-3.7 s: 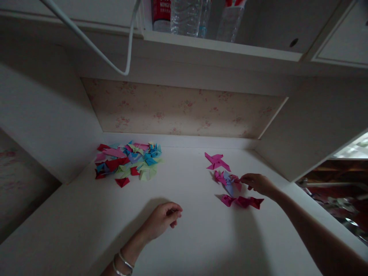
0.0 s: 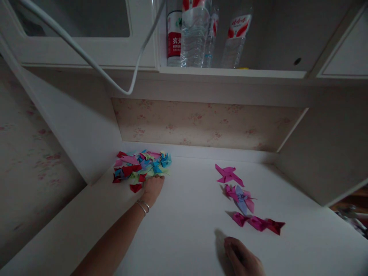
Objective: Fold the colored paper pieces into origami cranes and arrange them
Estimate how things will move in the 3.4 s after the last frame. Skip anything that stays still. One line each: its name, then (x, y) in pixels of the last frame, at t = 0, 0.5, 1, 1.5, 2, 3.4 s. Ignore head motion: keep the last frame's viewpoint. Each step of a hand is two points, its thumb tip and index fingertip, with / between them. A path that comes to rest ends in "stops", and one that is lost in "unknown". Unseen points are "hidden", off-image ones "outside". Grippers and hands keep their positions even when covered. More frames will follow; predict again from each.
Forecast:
light green paper pinwheel: (154, 173) (154, 171) (161, 160) (172, 175) (181, 197) (210, 184)
left hand: (158, 181)/(161, 180) (159, 180)/(160, 180) (157, 166)/(158, 165) (160, 176)/(163, 172) (173, 202)/(175, 198) (205, 189)/(202, 193)

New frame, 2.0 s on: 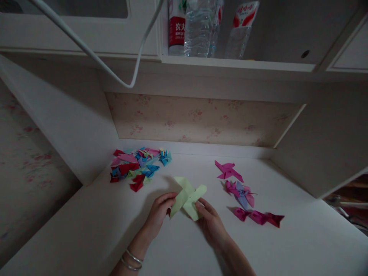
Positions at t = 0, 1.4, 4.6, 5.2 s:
light green paper pinwheel: (188, 197) (211, 183) (240, 173) (240, 173)
left hand: (175, 200)/(178, 197) (208, 186)/(205, 190) (134, 187)/(135, 179) (131, 189)/(129, 190)
right hand: (198, 204)/(195, 198) (226, 234)/(220, 229) (212, 247)/(208, 246) (213, 247)/(208, 247)

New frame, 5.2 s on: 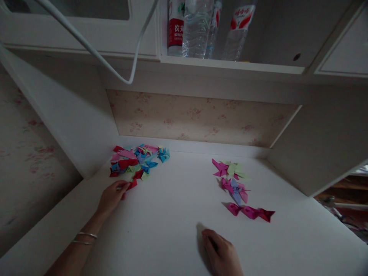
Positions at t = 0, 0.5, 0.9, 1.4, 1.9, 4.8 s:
red paper boat: (131, 185) (165, 192) (181, 193) (184, 198) (185, 197) (280, 217)
left hand: (130, 183)/(127, 184) (159, 188)/(159, 185) (175, 191)/(176, 187) (179, 195)/(179, 192) (178, 194)/(178, 190) (181, 202)/(182, 202)
right hand: (205, 237)/(201, 237) (199, 228)/(196, 229) (191, 199)/(189, 194) (191, 202)/(187, 202) (192, 201)/(189, 201) (293, 221)/(292, 219)

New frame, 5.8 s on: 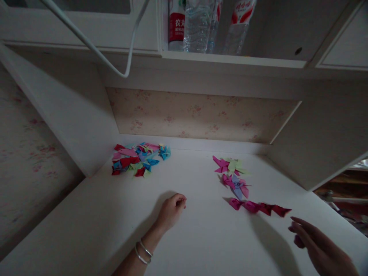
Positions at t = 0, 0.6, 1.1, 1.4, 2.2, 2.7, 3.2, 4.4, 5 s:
blue paper boat: (151, 163) (151, 163) (151, 163) (151, 163) (167, 170) (181, 176) (188, 192) (187, 199) (208, 200)
right hand: (297, 229)/(292, 223) (211, 228)/(208, 225) (208, 224)/(206, 223) (209, 223)/(206, 223) (210, 220)/(206, 222) (209, 222)/(206, 223) stops

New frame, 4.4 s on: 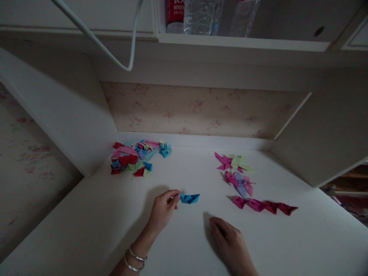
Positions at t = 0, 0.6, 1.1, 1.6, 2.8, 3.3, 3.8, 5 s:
blue paper boat: (190, 199) (211, 200) (222, 197) (226, 199) stops
red paper boat: (139, 172) (139, 172) (139, 172) (139, 172) (139, 172) (139, 172) (135, 169) (192, 195)
left hand: (180, 195)/(181, 194) (201, 198)/(204, 197) (212, 197)/(216, 198) (217, 198)/(220, 199) (178, 180)/(180, 181) (135, 178)/(137, 172) (131, 175)/(134, 174) (185, 191)/(183, 185)

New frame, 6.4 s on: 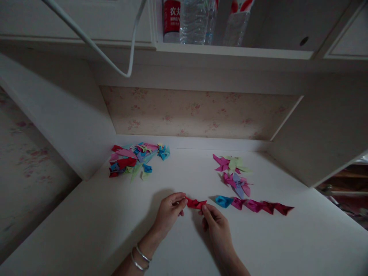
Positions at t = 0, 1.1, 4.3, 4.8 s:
red paper boat: (197, 205) (201, 215) (300, 209) (300, 209)
blue and green paper star: (147, 171) (147, 171) (147, 170) (166, 165)
left hand: (187, 199)/(186, 195) (195, 213)/(199, 213) (145, 166)/(146, 168) (164, 167)/(164, 169)
right hand: (204, 206)/(200, 211) (210, 217)/(206, 212) (242, 227)/(238, 224) (241, 226)/(237, 223)

